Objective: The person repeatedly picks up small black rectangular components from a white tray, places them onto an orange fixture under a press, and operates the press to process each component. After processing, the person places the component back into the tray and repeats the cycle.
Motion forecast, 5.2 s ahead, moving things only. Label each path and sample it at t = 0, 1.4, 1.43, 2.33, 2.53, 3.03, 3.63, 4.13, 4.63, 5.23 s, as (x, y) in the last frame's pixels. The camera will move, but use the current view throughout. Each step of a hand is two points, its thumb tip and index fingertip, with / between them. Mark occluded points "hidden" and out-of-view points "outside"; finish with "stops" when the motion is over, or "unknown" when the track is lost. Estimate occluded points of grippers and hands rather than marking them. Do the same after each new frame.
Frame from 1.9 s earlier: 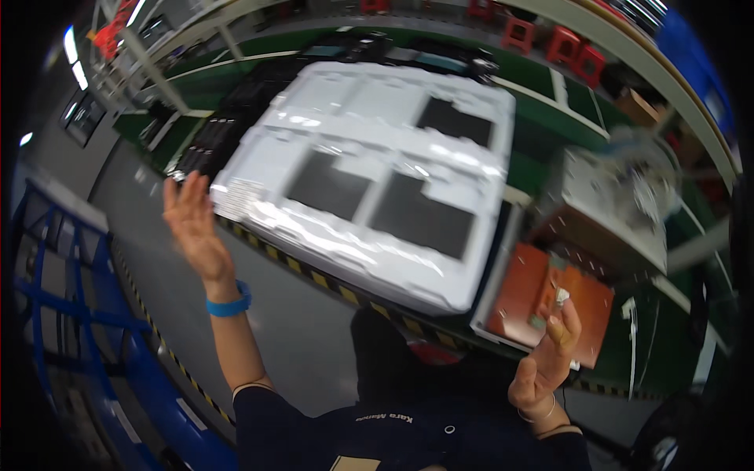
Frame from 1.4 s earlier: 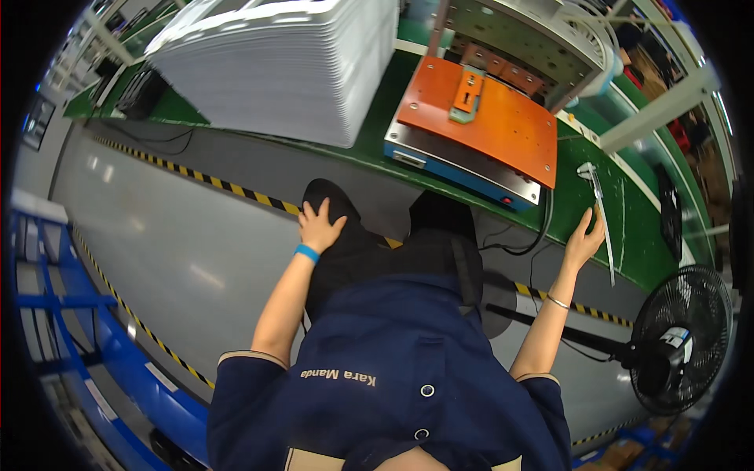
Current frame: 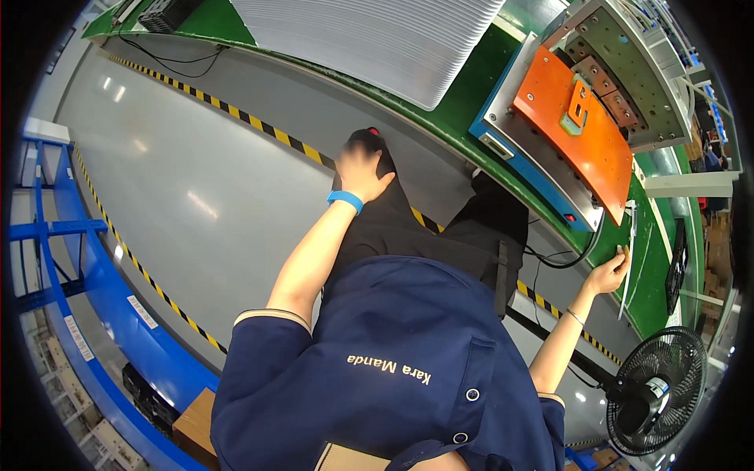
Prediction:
thin metal hex key: hidden (620, 169) (620, 169) (620, 169) (620, 169) (620, 169) (620, 169) (620, 169) (620, 169) (618, 192)
left hand: (390, 177)/(377, 152) (441, 193)/(445, 160) (442, 194)/(446, 162) (424, 194)/(427, 172) (432, 198)/(434, 179) (452, 215)/(458, 196) (445, 212)/(440, 200) (444, 121)/(429, 74) (428, 106)/(413, 70) (419, 103)/(405, 79)
right hand: (624, 254)/(626, 245) (611, 252)/(618, 245) (611, 253)/(617, 245) (608, 257)/(616, 249) (610, 254)/(617, 247) (605, 259)/(613, 250) (599, 239)/(591, 215) (595, 226)/(582, 200) (625, 194)/(628, 195) (598, 207)/(601, 214)

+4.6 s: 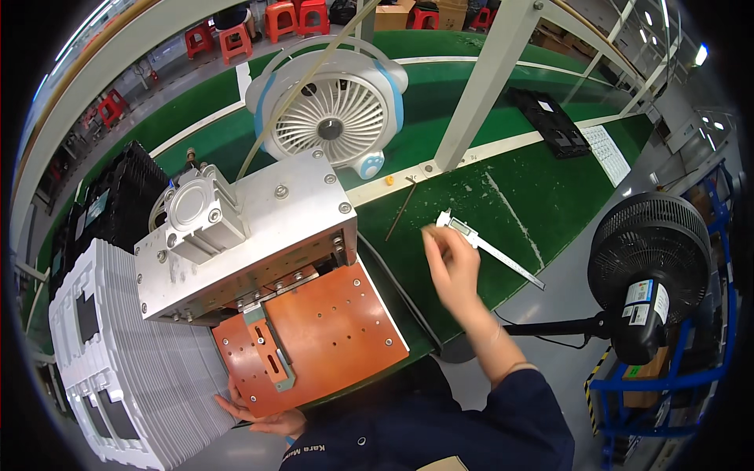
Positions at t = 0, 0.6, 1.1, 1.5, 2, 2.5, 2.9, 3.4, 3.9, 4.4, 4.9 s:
black notched rectangular component: (87, 317) (87, 317) (87, 317) (87, 317) (87, 317) (87, 317) (87, 317) (87, 317) (87, 317) (87, 317) (101, 289)
thin metal hex key: (401, 211) (426, 229) (425, 271) stops
small yellow finger cot: (389, 180) (389, 180) (392, 182) (436, 131) hidden hidden hidden hidden hidden hidden hidden
silver digital caliper: (492, 250) (492, 250) (492, 250) (492, 250) (492, 250) (492, 250) (492, 250) (467, 228) (455, 254) stops
left hand: (243, 424)/(215, 390) (241, 402)/(223, 375) (252, 409)/(220, 393) (248, 383)/(239, 369) (249, 382)/(253, 363) (271, 408)/(239, 382) (270, 413)/(237, 391) (286, 409)/(253, 386) (276, 464)/outside (96, 396)/(92, 395) (77, 380)/(81, 388)
right hand: (425, 246)/(430, 237) (427, 257)/(437, 254) (409, 194)/(414, 185) (437, 140)/(433, 132) outside outside (497, 185)/(499, 161) (471, 232)/(478, 232) (480, 205)/(487, 185) (96, 290)/(93, 263) (109, 307)/(109, 263)

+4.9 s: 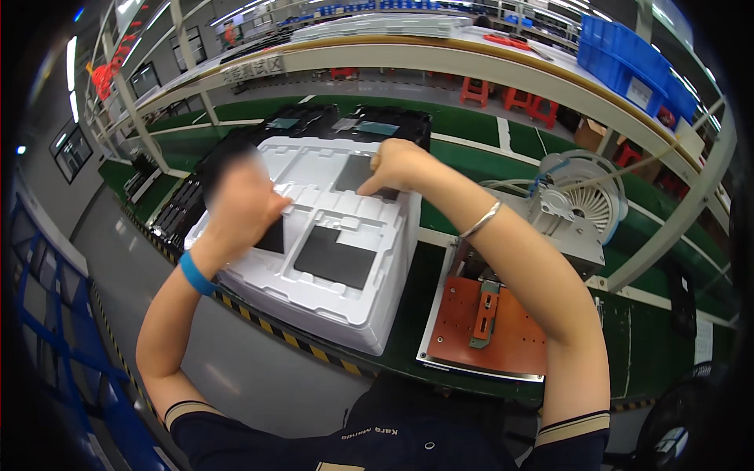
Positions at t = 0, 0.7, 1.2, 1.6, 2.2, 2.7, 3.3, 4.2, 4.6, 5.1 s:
black notched rectangular component: (365, 178) (516, 337) (505, 341) (501, 346) (506, 332) (507, 321) (506, 325) (526, 333) (328, 300) (308, 158)
black notched rectangular component: (270, 233) (349, 194) (349, 194) (349, 194) (349, 194) (349, 194) (349, 194) (349, 194) (349, 194) (365, 182)
left hand: (290, 198)/(272, 207) (359, 224)/(348, 197) (491, 389)/(497, 350) (486, 394)/(494, 355) (489, 390)/(496, 338) (492, 385)/(498, 335) (492, 382)/(496, 336) (497, 355)/(503, 308) (333, 289)/(320, 253) (293, 148)/(289, 144)
right hand: (362, 193)/(382, 170) (524, 340)/(530, 328) (509, 338)/(506, 318) (508, 340)/(503, 314) (511, 352)/(519, 328) (512, 339)/(519, 317) (512, 339)/(519, 319) (527, 343)/(541, 327) (440, 255)/(452, 208) (376, 211)/(380, 178)

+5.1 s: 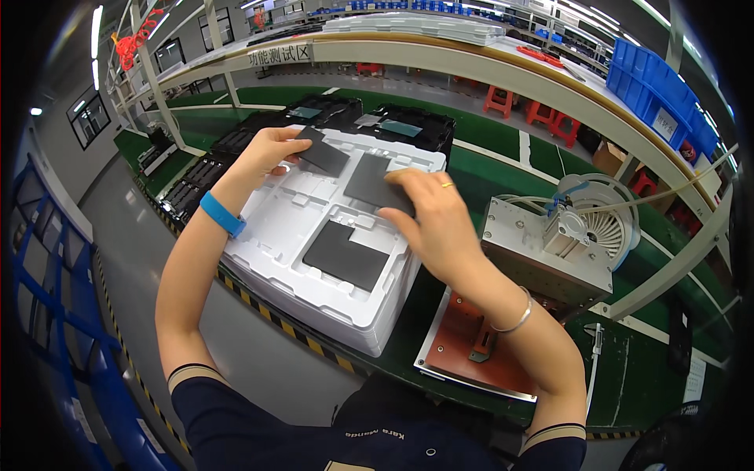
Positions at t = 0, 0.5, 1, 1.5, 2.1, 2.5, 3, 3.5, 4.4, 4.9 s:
black notched rectangular component: (323, 153) (294, 165) (311, 172) stops
black notched rectangular component: (379, 185) (523, 351) (504, 349) (501, 351) (508, 333) (505, 335) (503, 343) (503, 342) (514, 360) (392, 354)
left hand: (309, 141)/(306, 137) (287, 149)/(287, 139) (361, 372)/(371, 352) (474, 394)/(489, 356) (486, 393)/(495, 340) (486, 397)/(494, 347) (487, 395)/(495, 350) (485, 394)/(495, 349) (500, 368)/(502, 334) (371, 363)/(374, 336)
right hand: (387, 215)/(395, 182) (522, 377)/(534, 349) (505, 343)/(506, 328) (506, 345)/(505, 321) (511, 357)/(520, 336) (510, 357)/(520, 335) (510, 360)/(520, 337) (510, 358)/(519, 336) (519, 373)/(540, 353) (466, 318)/(468, 299)

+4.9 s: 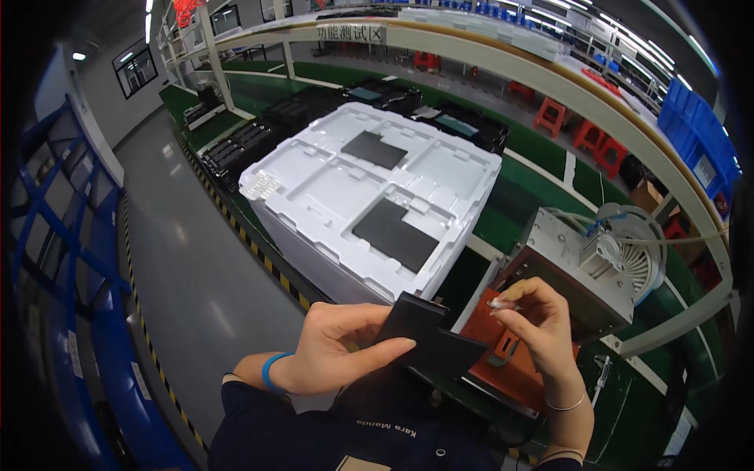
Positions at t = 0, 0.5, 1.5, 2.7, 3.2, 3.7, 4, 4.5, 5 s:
black notched rectangular component: (426, 338) (359, 121) (373, 153) stops
black notched rectangular component: (395, 235) (395, 235) (552, 277) (514, 364) (520, 365) (529, 343) (526, 346) stops
left hand: (405, 343)/(414, 317) (348, 113)/(344, 106) (332, 156)/(349, 129) (478, 413)/(500, 378) (479, 415)/(503, 375) (494, 404)/(515, 356) (492, 406)/(512, 362) (499, 396)/(513, 360) (497, 394)/(513, 360)
right hand: (500, 317)/(505, 299) (435, 252)/(446, 227) (548, 298)/(568, 278) (526, 362)/(528, 339) (519, 387)/(538, 362) (527, 366)/(539, 348) (524, 370)/(537, 352) stops

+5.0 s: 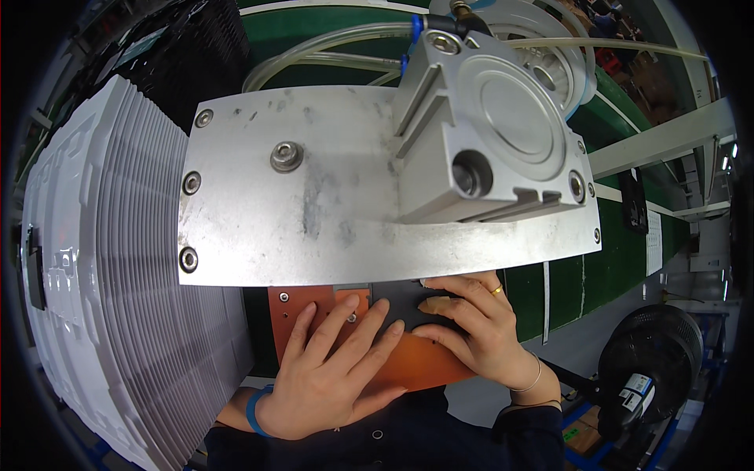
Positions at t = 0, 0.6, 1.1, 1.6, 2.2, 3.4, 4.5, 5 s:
black notched rectangular component: (402, 305) (426, 303) (461, 318) (391, 376) (396, 385) outside (495, 277) (489, 283)
left hand: (399, 387)/(394, 332) (389, 372)/(387, 323) (386, 371)/(384, 348) (370, 378)/(361, 388) (372, 383)/(371, 380) outside unknown
right hand: (422, 333)/(428, 308) (434, 324)/(447, 293) (476, 317)/(497, 297) (454, 294)/(459, 266) (378, 359)/(376, 349) (368, 466)/(348, 449) (538, 302)/(515, 289) (535, 299)/(514, 283)

